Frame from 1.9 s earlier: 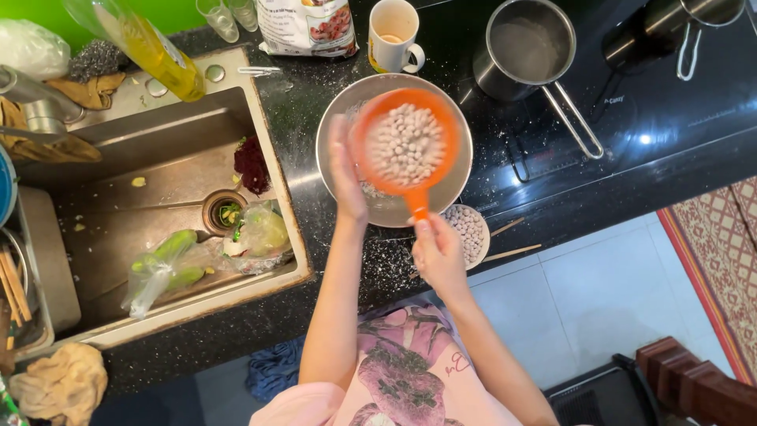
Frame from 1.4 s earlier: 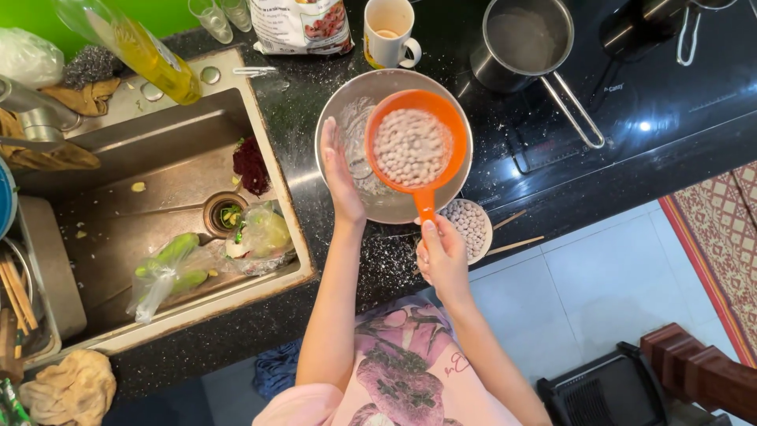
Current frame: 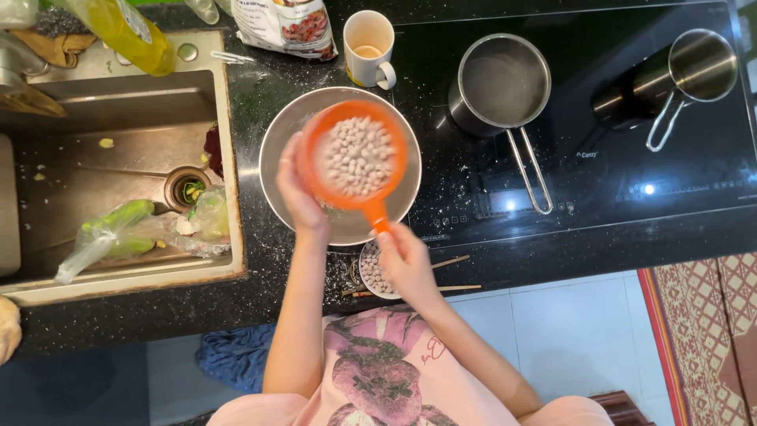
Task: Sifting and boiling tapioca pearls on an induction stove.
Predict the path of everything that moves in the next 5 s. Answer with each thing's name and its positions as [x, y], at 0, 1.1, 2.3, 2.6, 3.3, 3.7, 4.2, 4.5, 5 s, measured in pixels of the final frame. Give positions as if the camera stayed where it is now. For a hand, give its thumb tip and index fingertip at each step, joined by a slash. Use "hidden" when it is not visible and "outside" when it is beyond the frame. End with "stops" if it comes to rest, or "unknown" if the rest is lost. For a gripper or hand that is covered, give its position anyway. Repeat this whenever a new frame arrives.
orange plastic sieve: [354, 155] [366, 144] [337, 151] [339, 147] [362, 151] [351, 154] [361, 144] [351, 153] [358, 151]
left hand: [280, 156]/[295, 133] [279, 149]/[291, 122] [279, 144]/[292, 120] [284, 143]/[298, 119] [286, 136]/[299, 114] [290, 133]/[308, 115] [283, 136]/[291, 108] [285, 141]/[295, 116] [265, 153]/[278, 126]
right hand: [388, 231]/[377, 230] [383, 227]/[372, 226] [360, 232]/[353, 230] [362, 228]/[354, 229] [372, 232]/[362, 229] [369, 236]/[359, 233] [386, 231]/[374, 226] [381, 232]/[370, 230] [377, 235]/[367, 236]

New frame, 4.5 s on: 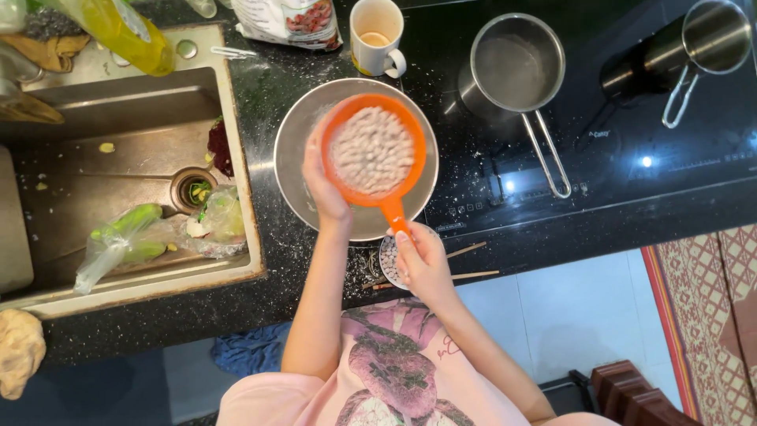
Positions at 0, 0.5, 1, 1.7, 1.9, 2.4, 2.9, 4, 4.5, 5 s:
orange plastic sieve: [373, 151] [378, 149] [371, 151] [363, 155] [367, 151] [383, 144] [365, 144] [362, 149] [377, 149] [387, 147]
left hand: [307, 143]/[313, 116] [287, 157]/[297, 128] [275, 156]/[286, 132] [313, 142]/[320, 117] [293, 138]/[290, 113] [294, 142]/[294, 121] [285, 150]/[292, 127] [305, 146]/[320, 131] [289, 150]/[296, 135] [297, 143]/[309, 126]
right hand: [407, 230]/[395, 228] [402, 232]/[391, 234] [392, 232]/[380, 237] [385, 235]/[373, 234] [396, 229]/[384, 228] [403, 227]/[391, 229] [415, 215]/[403, 219] [400, 224]/[389, 227] [405, 225]/[392, 229] [412, 223]/[399, 227]

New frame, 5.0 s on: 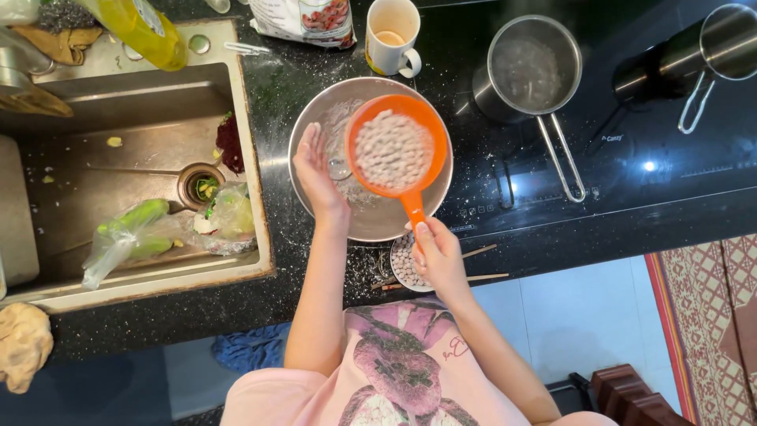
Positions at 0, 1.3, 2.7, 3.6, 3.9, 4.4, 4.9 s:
orange plastic sieve: [396, 148] [460, 114] [559, 50] [532, 54] [354, 145] [333, 162] [333, 162]
pair of wooden chopsticks: [468, 267] [468, 267] [468, 267] [468, 267] [468, 267] [468, 267] [429, 266]
left hand: [306, 143]/[318, 126] [350, 130]/[367, 111] [583, 184]/[571, 180] [557, 241]/[537, 243] [493, 253]/[496, 257] [413, 242]/[407, 234] [403, 233]/[402, 231]
right hand: [420, 225]/[407, 229] [489, 206]/[472, 204] [597, 119]/[599, 108] [574, 148]/[559, 145] [430, 197]/[415, 197] [454, 263]/[452, 236] [437, 268]/[437, 260]

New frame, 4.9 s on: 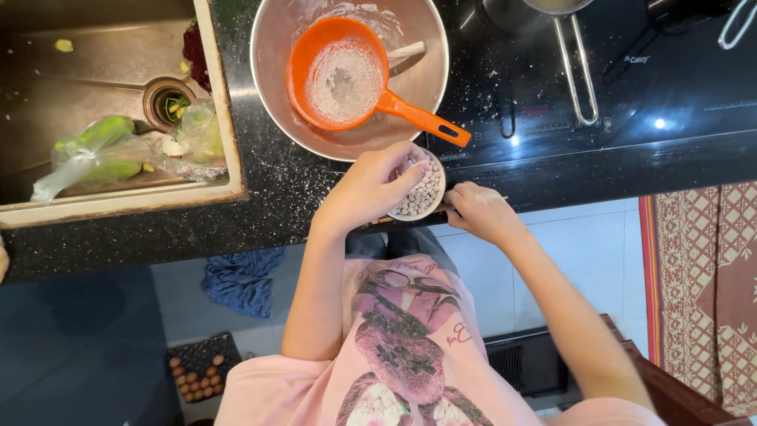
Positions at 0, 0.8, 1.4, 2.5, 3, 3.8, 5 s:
pair of wooden chopsticks: [442, 209] [639, 157] [674, 62] outside outside outside outside
steel saucepan with water: [544, 6] [544, 6] [544, 6] outside outside stops
left hand: [425, 168]/[421, 166] [518, 147]/[515, 130] [585, 80]/[586, 96] [567, 90]/[569, 103] [571, 84]/[568, 99] [549, 97]/[535, 83] [549, 93]/[534, 75]
right hand: [450, 212]/[451, 204] [616, 155]/[611, 149] outside/[737, 27] outside outside outside outside

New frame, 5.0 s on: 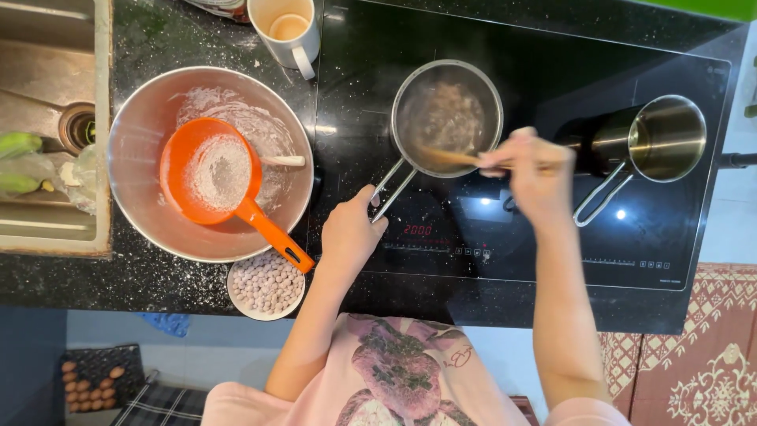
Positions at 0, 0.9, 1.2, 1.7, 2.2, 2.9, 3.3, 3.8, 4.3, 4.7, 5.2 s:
pair of wooden chopsticks: [485, 161] [504, 160] [521, 146] [497, 156] [476, 147] [509, 142] [477, 132] [509, 127] [516, 149] [490, 131] [515, 148]
right hand: [520, 131]/[490, 157] [543, 126]/[509, 154] [551, 115]/[519, 139] [518, 124]/[497, 145] [478, 143]/[465, 144] [535, 107]/[504, 135] [483, 127]/[469, 134] [524, 112]/[505, 126] [552, 115]/[519, 143] [498, 131]/[486, 140] [554, 112]/[521, 141]

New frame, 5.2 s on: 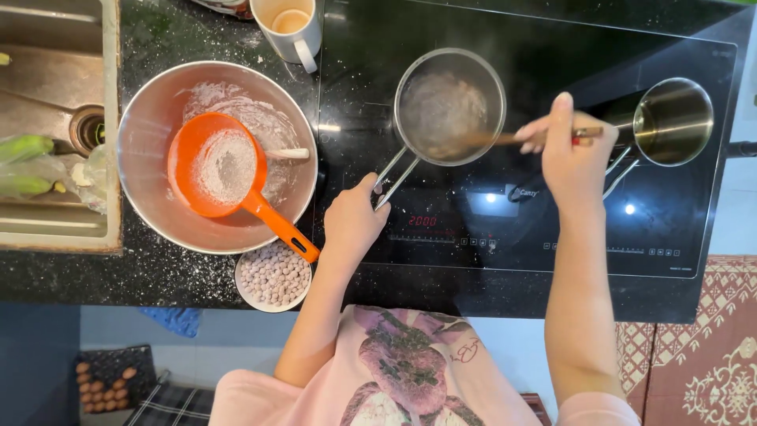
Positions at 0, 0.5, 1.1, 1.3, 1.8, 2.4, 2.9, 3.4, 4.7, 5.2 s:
pair of wooden chopsticks: [520, 138] [483, 145] [541, 146] [530, 140] [495, 160] [497, 124] [498, 149] [544, 148] [527, 158] [528, 158]
right hand: [559, 101]/[526, 130] [494, 132]/[478, 145] [561, 129]/[543, 143] [532, 132]/[523, 136] [502, 138]/[489, 152] [500, 115]/[493, 119] [527, 131]/[504, 141] [580, 138]/[557, 143] [550, 150]/[535, 153] [550, 151]/[535, 153]

